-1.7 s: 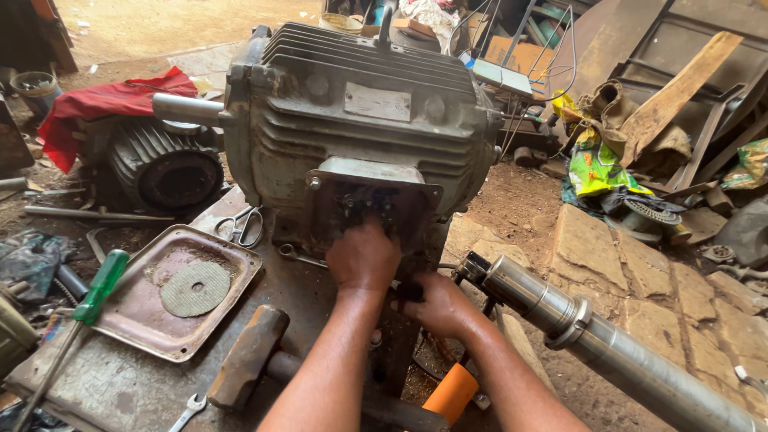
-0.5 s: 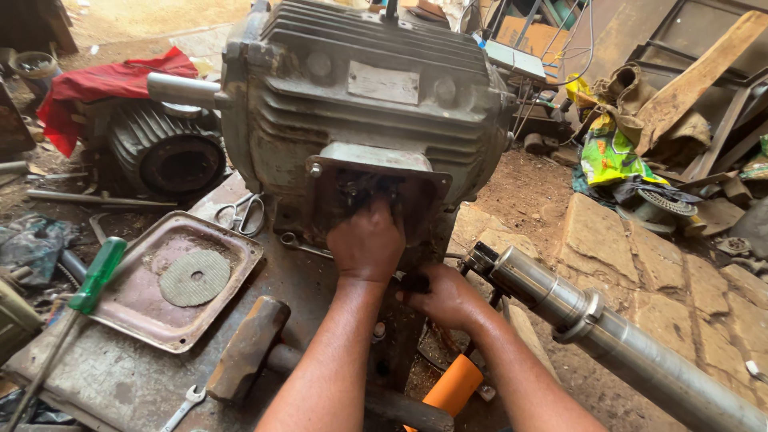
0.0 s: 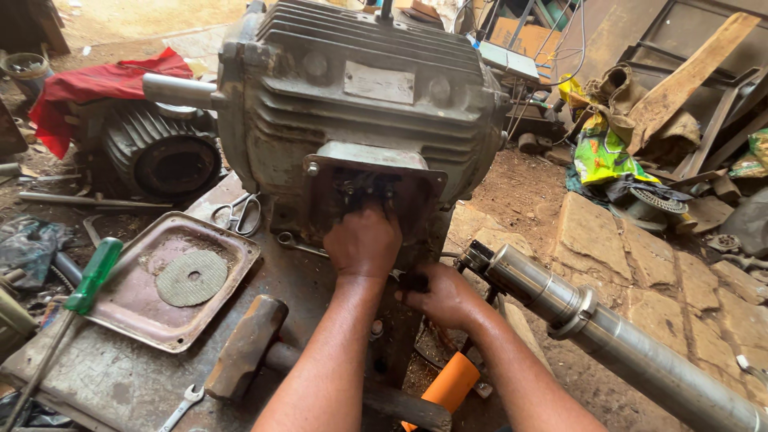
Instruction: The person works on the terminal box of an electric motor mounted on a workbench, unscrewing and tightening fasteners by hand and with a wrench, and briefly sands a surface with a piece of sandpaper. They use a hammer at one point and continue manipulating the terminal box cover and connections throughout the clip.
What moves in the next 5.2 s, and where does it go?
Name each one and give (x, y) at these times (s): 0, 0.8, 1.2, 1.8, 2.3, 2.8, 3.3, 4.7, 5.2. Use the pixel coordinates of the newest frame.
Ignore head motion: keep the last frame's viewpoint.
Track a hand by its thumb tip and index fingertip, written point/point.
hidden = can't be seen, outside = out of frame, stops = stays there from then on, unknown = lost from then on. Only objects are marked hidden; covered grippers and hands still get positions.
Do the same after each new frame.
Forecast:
small black cylindrical piece: (413, 282) (409, 269) (386, 227) (400, 217) (405, 220) (403, 219) (400, 209) (395, 210) (394, 203)
left hand: (391, 204)/(376, 221) (359, 284)/(353, 288) (364, 240)/(350, 242) (377, 228)/(381, 224) (384, 216)/(384, 221) (379, 210)/(378, 216) (377, 214)/(367, 222) (361, 204)/(370, 214) (364, 196)/(358, 213)
right hand: (399, 300)/(408, 289) (391, 280)/(398, 266) (374, 226)/(384, 217) (384, 215)/(392, 212) (391, 216)/(395, 210) (391, 210)/(397, 206) (389, 207)/(399, 209) (372, 205)/(393, 203) (372, 204)/(395, 201)

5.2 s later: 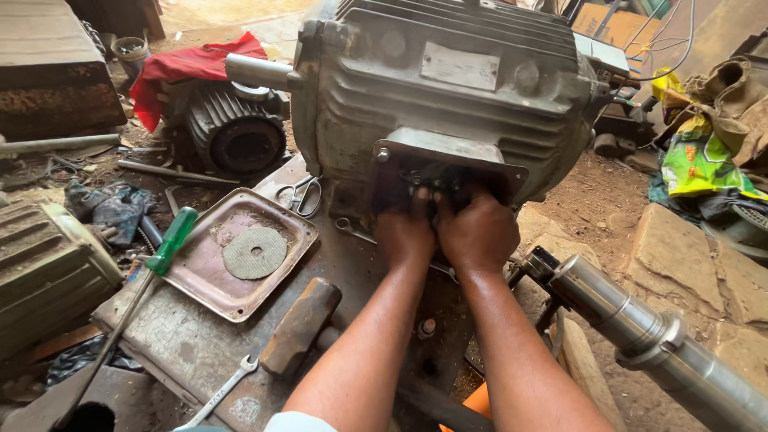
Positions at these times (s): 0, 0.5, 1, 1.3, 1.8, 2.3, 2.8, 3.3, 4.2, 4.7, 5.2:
small black cylindrical piece: (460, 198) (464, 212) (451, 233) (431, 236) (424, 243) (429, 249) (479, 234) (490, 216) (507, 215) (506, 210) hidden
left hand: (427, 188)/(419, 205) (402, 220)/(389, 217) (405, 204)/(394, 200) (410, 197)/(400, 195) (414, 196)/(393, 207) (404, 204)/(383, 205) (379, 184)/(359, 183) (379, 202)/(361, 168) (383, 183)/(374, 169) (370, 192)/(366, 170) (373, 198)/(361, 187)
right hand: (436, 197)/(460, 195) (442, 209)/(460, 204) (431, 233)/(440, 215) (422, 244)/(425, 206) (415, 250)/(417, 216) (416, 262)/(422, 241) (458, 240)/(469, 234) (472, 212)/(497, 198) (488, 205)/(502, 197) (485, 214)/(498, 200) (492, 220)/(494, 232)

